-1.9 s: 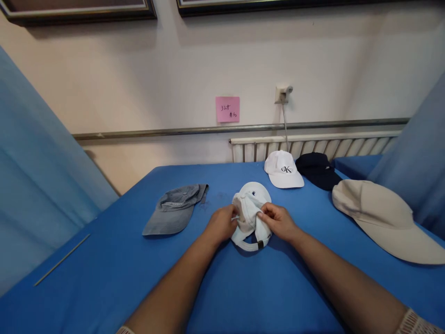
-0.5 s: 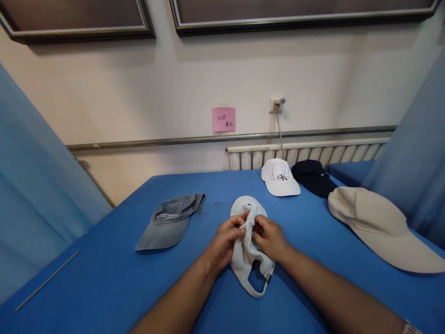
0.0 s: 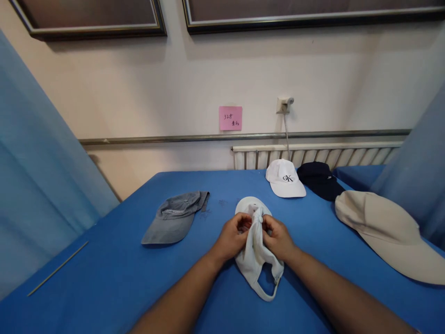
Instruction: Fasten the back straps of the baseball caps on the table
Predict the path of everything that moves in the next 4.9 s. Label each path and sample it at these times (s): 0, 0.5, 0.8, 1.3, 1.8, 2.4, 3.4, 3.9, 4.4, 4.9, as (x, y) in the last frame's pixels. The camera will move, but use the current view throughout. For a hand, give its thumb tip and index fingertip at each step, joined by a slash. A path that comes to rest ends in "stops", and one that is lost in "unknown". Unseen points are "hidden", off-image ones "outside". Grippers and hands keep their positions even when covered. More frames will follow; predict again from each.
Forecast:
pale blue cap with polo logo: (257, 244) (255, 244) (258, 242) (263, 240) (275, 243) (270, 246) (268, 244) (254, 210) (263, 219) (263, 220)
left hand: (257, 230)/(253, 220) (244, 220)/(242, 218) (230, 214)/(230, 212) (240, 222)/(241, 219) (252, 240)/(252, 236) (229, 216)/(228, 210) (231, 213)/(227, 210) (220, 211)/(217, 206) (239, 226)/(240, 216) (246, 224)/(244, 217)
right hand: (258, 228)/(259, 230) (264, 226)/(263, 225) (275, 217)/(274, 218) (279, 212)/(277, 212) (283, 208)/(280, 209) (281, 214)/(278, 216) (284, 231)/(276, 222) (291, 206)/(286, 202) (286, 207)/(283, 207) (280, 207)/(282, 211)

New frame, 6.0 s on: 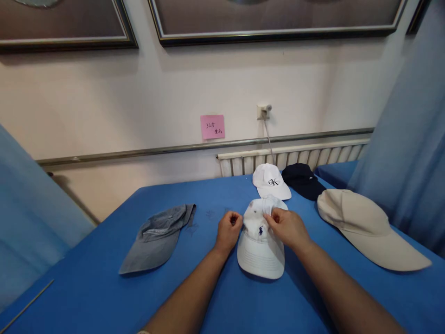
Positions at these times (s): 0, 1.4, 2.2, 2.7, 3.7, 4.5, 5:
pale blue cap with polo logo: (261, 236) (267, 236) (266, 239) (305, 226) (314, 227) stops
left hand: (242, 217)/(242, 217) (245, 231)/(245, 233) (235, 219)/(237, 219) (283, 255)/(288, 238) unknown
right hand: (266, 215)/(275, 225) (276, 213)/(275, 215) (277, 214)/(275, 215) (320, 206)/(318, 206) (272, 213)/(267, 209) (240, 244)/(238, 245) (240, 243)/(237, 245)

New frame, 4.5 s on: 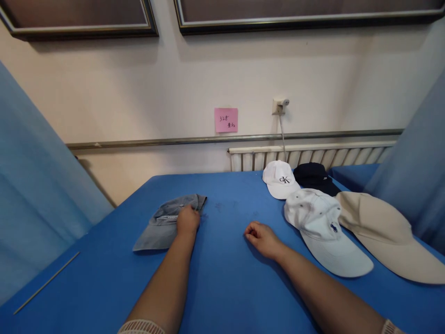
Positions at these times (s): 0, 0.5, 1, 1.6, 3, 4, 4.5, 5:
gray cap with white lettering: (169, 222) (168, 222) (241, 215) (249, 218) (244, 225) stops
left hand: (195, 211)/(195, 210) (194, 212)/(195, 213) (224, 215)/(225, 216) (247, 245)/(248, 240) (233, 217)/(232, 218) (244, 250)/(244, 247) (245, 247)/(245, 247) (241, 254)/(247, 246)
right hand: (249, 236)/(246, 237) (248, 235)/(246, 236) (269, 210)/(269, 204) (268, 212)/(266, 207) (255, 217)/(251, 218) (256, 218)/(258, 219) (256, 220)/(257, 219) (256, 224)/(251, 210)

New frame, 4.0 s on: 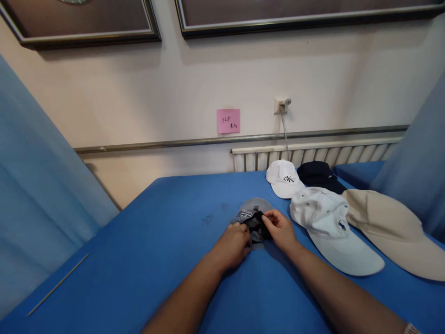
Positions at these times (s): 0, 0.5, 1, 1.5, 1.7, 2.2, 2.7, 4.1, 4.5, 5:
left hand: (250, 249)/(251, 247) (251, 246)/(251, 246) (248, 254)/(254, 246) (244, 232)/(244, 231) (235, 213)/(235, 220) (250, 227)/(246, 221) (251, 226)/(252, 226) (255, 252)/(256, 248) (255, 259)/(258, 255) (247, 227)/(245, 223)
right hand: (262, 217)/(263, 218) (261, 219)/(263, 218) (262, 223)/(257, 209) (260, 224)/(253, 215) (259, 222)/(255, 215) (255, 229)/(250, 223) (252, 228)/(255, 231) (258, 222)/(257, 221) (252, 230)/(254, 226) (253, 229)/(255, 224)

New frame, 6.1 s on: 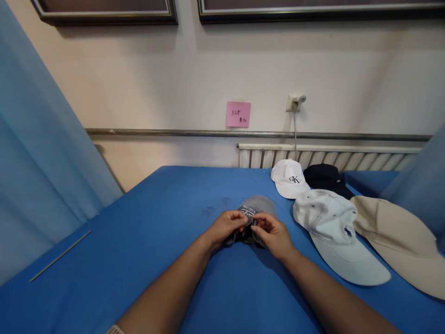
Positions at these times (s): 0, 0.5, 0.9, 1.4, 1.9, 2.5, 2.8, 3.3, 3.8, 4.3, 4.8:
left hand: (250, 220)/(246, 227) (250, 223)/(245, 229) (251, 225)/(247, 230) (254, 225)/(250, 223) (256, 231)/(254, 220) (254, 232)/(256, 227) (251, 231)/(254, 228) (251, 230)/(252, 227) (250, 232)/(256, 222) (251, 231)/(257, 222) (254, 227)/(249, 215)
right hand: (252, 227)/(252, 220) (252, 229)/(251, 221) (250, 232)/(248, 224) (250, 231)/(254, 223) (252, 230)/(256, 222) (255, 223)/(257, 226) (259, 220)/(259, 224) (261, 218)/(261, 223) (261, 218)/(260, 223) (261, 219)/(260, 223) (251, 229)/(252, 221)

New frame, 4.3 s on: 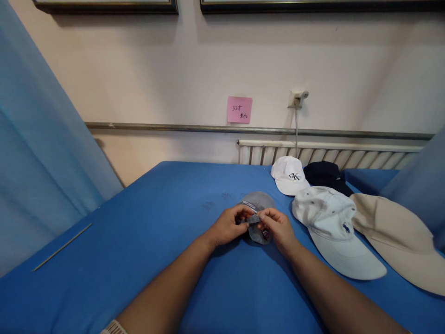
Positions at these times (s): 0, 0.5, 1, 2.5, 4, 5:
left hand: (250, 226)/(256, 218) (253, 222)/(248, 210) (250, 216)/(248, 214) (252, 214)/(248, 217) stops
right hand: (260, 214)/(258, 219) (250, 224)/(251, 216) stops

